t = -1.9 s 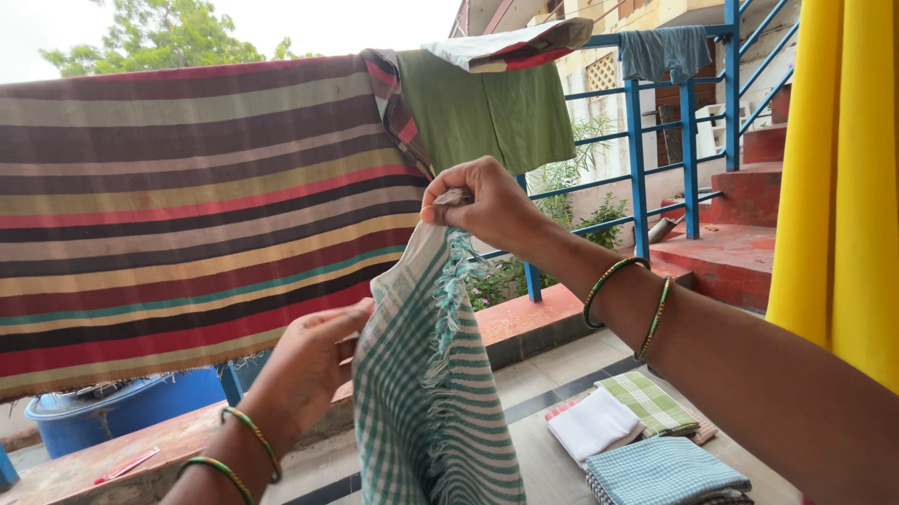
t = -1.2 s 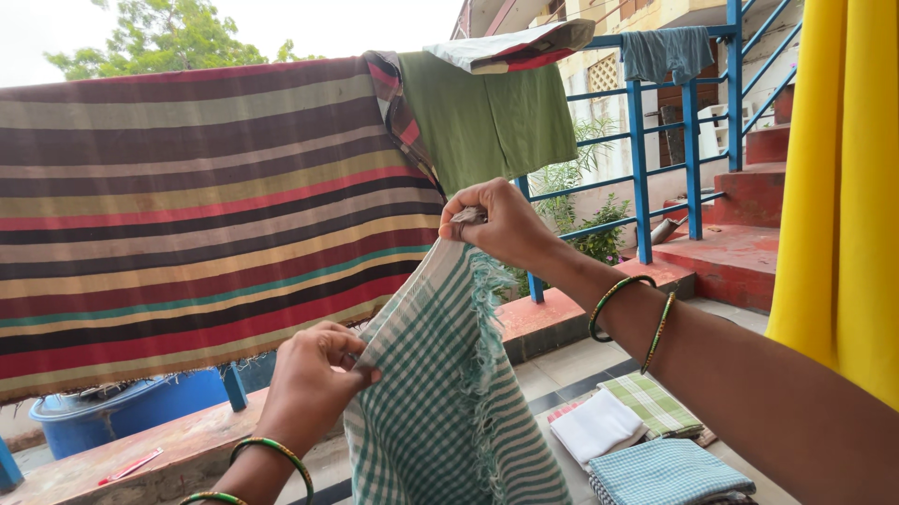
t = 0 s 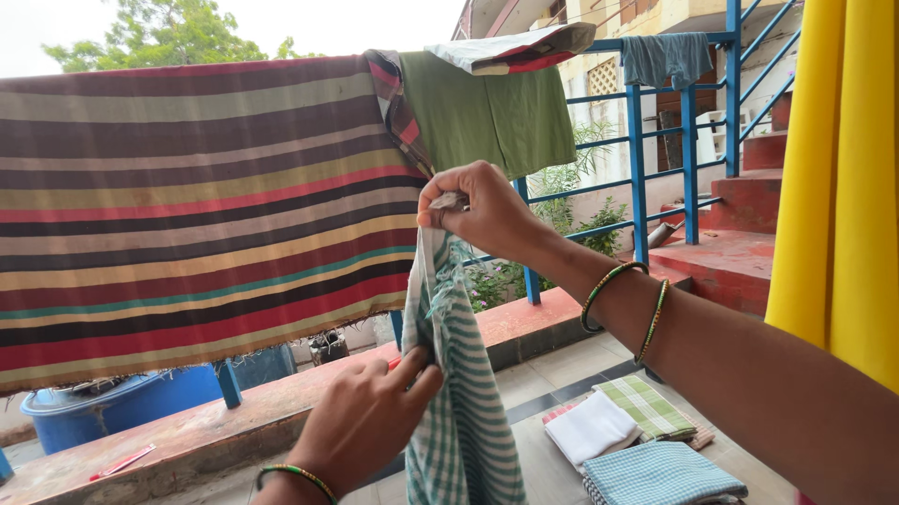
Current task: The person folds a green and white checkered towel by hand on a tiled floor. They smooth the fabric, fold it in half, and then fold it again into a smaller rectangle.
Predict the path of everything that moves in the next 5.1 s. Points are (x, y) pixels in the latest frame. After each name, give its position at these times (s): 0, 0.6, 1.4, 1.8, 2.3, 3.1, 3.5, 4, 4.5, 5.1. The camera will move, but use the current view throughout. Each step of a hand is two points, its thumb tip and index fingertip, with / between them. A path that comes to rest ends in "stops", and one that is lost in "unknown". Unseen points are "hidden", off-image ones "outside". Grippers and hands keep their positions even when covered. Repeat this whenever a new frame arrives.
green and white checkered towel: (457, 386) (438, 394) (434, 389) (433, 389) (411, 326) (429, 356) (367, 355) (393, 366) (413, 378) (396, 390)
left hand: (415, 397)/(426, 376) (377, 377)/(375, 372) (376, 364)/(351, 371) (359, 332)/(325, 344) (315, 217)/(333, 216) (316, 233)/(325, 238) (272, 211)/(285, 222) (320, 242)/(316, 248) (320, 263)/(333, 275) (321, 289)/(324, 300)
right hand: (427, 217)/(423, 216) (440, 224)/(438, 222) (465, 217)/(459, 219) (464, 216)/(459, 214) (492, 101)/(490, 93) (467, 154)/(470, 155) (440, 205)/(431, 198) (456, 211)/(457, 209) (464, 250)/(450, 243) (441, 273)/(444, 269)

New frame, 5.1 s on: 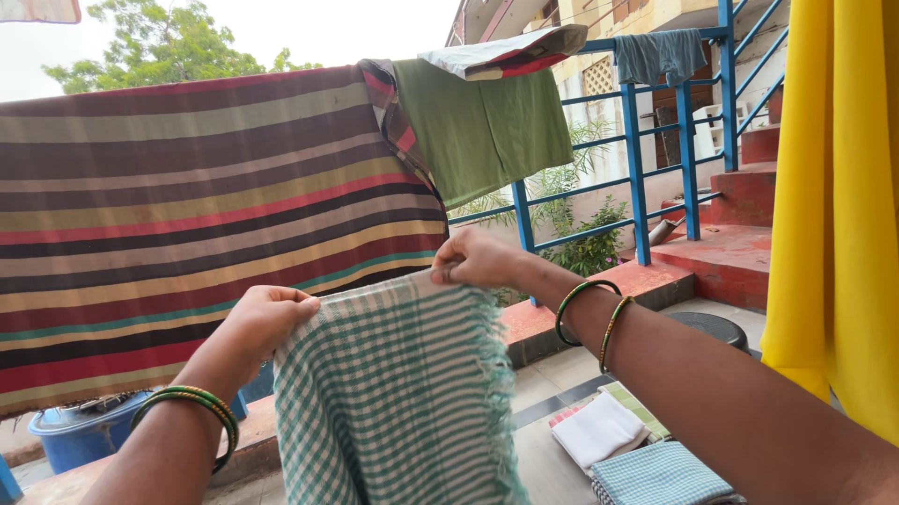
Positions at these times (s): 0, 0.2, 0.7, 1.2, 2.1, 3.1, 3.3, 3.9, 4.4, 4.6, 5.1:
green and white checkered towel: (396, 400) (404, 401) (394, 423) (444, 415) (413, 403) (436, 409) (452, 409) (430, 416) (403, 410) (404, 411) (410, 414)
left hand: (318, 303)/(322, 314) (326, 315)/(324, 322) (366, 282)/(368, 284) (389, 342)/(391, 341) (331, 340)/(366, 329) (377, 318)/(356, 312) (400, 318)/(374, 311) (387, 335)/(383, 328) (346, 321)/(366, 316) (378, 295)/(361, 318) (315, 358)/(329, 341)
right hand: (435, 283)/(439, 278) (438, 272)/(437, 269) (376, 314)/(369, 302) (393, 274)/(373, 270) (427, 254)/(412, 254) (431, 261)/(421, 261) (417, 274)/(404, 272) (400, 295)/(387, 296) (411, 282)/(403, 281) (408, 281)/(399, 279) (418, 287)/(413, 287)

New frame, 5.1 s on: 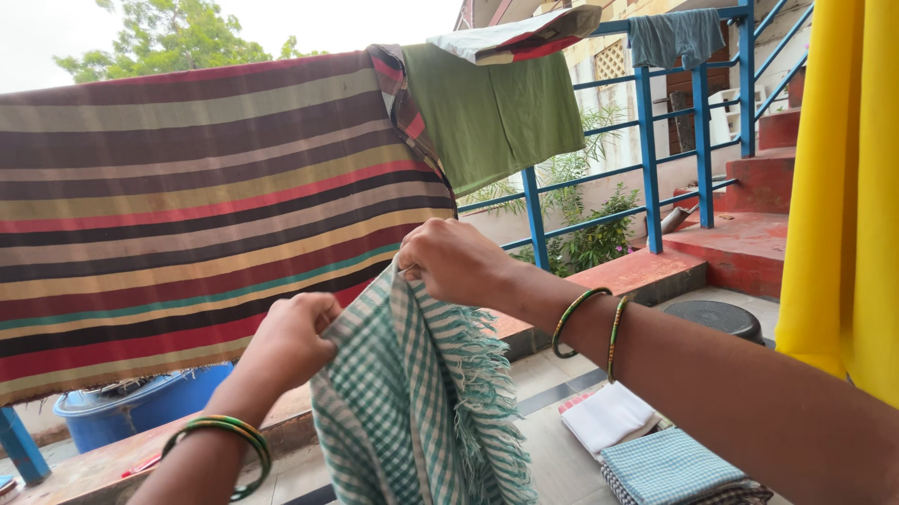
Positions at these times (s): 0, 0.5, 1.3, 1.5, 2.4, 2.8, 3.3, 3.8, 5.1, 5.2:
green and white checkered towel: (419, 400) (431, 387) (441, 386) (428, 386) (409, 384) (444, 393) (445, 386) (463, 393) (441, 402) (444, 402)
left hand: (324, 344)/(337, 326) (309, 362)/(353, 350) (356, 312)/(358, 307) (331, 333)/(342, 330) (238, 402)/(246, 397) (377, 447)/(396, 411) (344, 361)/(369, 353) (408, 306)/(379, 294) (355, 347)/(379, 339) (361, 355)/(382, 356)
right hand: (426, 273)/(421, 274) (453, 239)/(444, 236) (447, 236)/(439, 228) (446, 238)/(440, 229) (450, 228)/(437, 221) (424, 252)/(407, 248) (447, 239)/(431, 235) (433, 263)/(422, 263) (412, 266)/(399, 264) (414, 263)/(398, 259)

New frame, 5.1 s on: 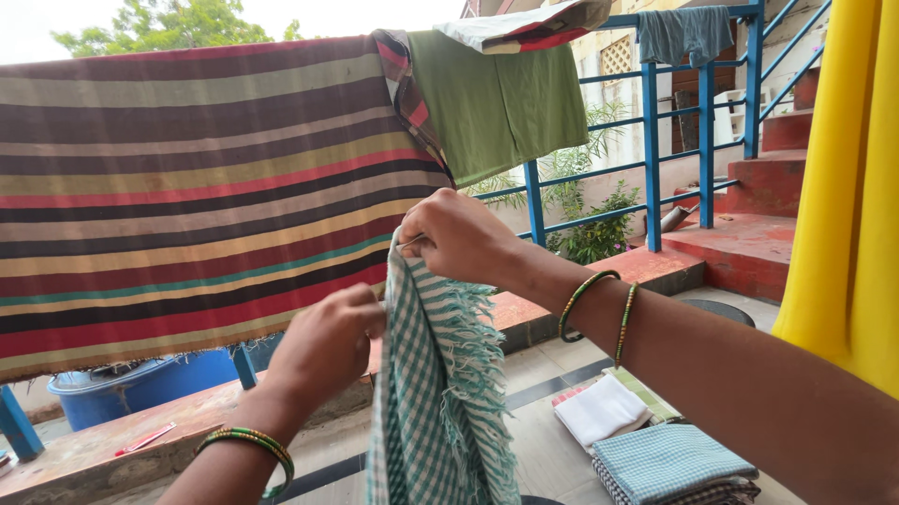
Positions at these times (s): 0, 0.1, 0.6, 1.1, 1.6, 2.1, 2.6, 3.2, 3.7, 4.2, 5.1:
green and white checkered towel: (442, 386) (446, 385) (449, 389) (452, 388) (436, 388) (436, 389) (438, 389) (443, 389) (449, 404) (428, 394) (428, 406)
left hand: (359, 328)/(383, 322) (364, 336)/(385, 338) (410, 296)/(387, 276) (402, 334)/(392, 292) (367, 342)/(392, 332) (367, 336)/(382, 331) (383, 340)/(389, 337) (389, 356)/(393, 354) (439, 339)/(416, 338) (401, 337)/(392, 327) (411, 372)/(385, 363)
right hand: (420, 249)/(407, 247) (421, 247)/(405, 242) (428, 255)/(417, 253) (426, 256)/(412, 252) (436, 254)/(421, 249) (429, 254)/(417, 249) (438, 253)/(425, 250) (435, 252)/(424, 249) (407, 282)/(400, 275) (424, 267)/(410, 270) (410, 288)/(403, 291)

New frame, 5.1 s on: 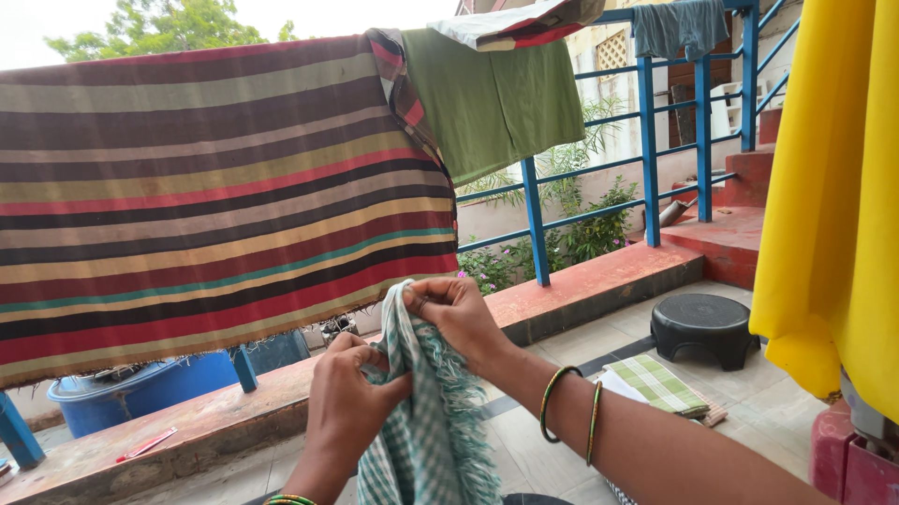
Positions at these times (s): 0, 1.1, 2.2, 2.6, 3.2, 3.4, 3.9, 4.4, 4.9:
green and white checkered towel: (426, 414) (441, 412) (436, 390) (370, 307) (382, 371) (378, 371) (420, 413) (421, 389) (452, 366)
left hand: (408, 380)/(382, 371) (406, 363)/(411, 375) (333, 350)/(329, 346) (191, 189)/(222, 210) (264, 252)/(272, 242) (272, 267)/(276, 271) (379, 282)/(378, 281) (385, 300)/(384, 286) (315, 360)/(337, 324)
right hand: (406, 295)/(399, 299) (402, 306)/(394, 298) (469, 251)/(456, 257) (521, 114)/(516, 101) (468, 210)/(452, 205) (475, 225)/(460, 227) (406, 308)/(399, 297) (417, 268)/(412, 261) (476, 223)/(470, 218)

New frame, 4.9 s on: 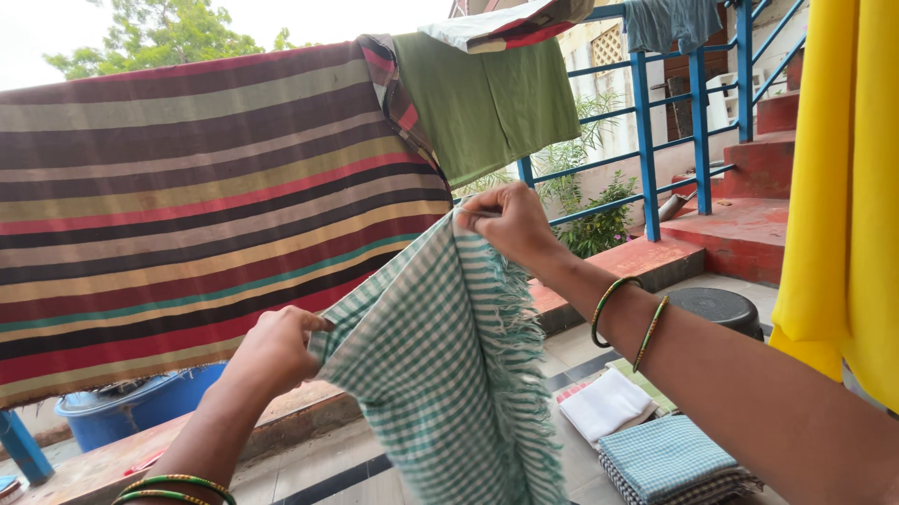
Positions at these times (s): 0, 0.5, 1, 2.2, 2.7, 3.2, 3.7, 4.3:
green and white checkered towel: (447, 365) (457, 369) (410, 312) (423, 414) (349, 348) (453, 496) (459, 491) (458, 491)
left hand: (309, 365)/(330, 327) (312, 317)/(301, 335) (274, 198)/(225, 157) (304, 287)/(312, 316) (248, 392)/(220, 366) outside outside outside
right hand: (465, 220)/(460, 216) (503, 221)/(498, 221) (515, 154)/(497, 159) (481, 291)/(469, 295) (459, 343)/(472, 349) outside outside outside/(532, 486)

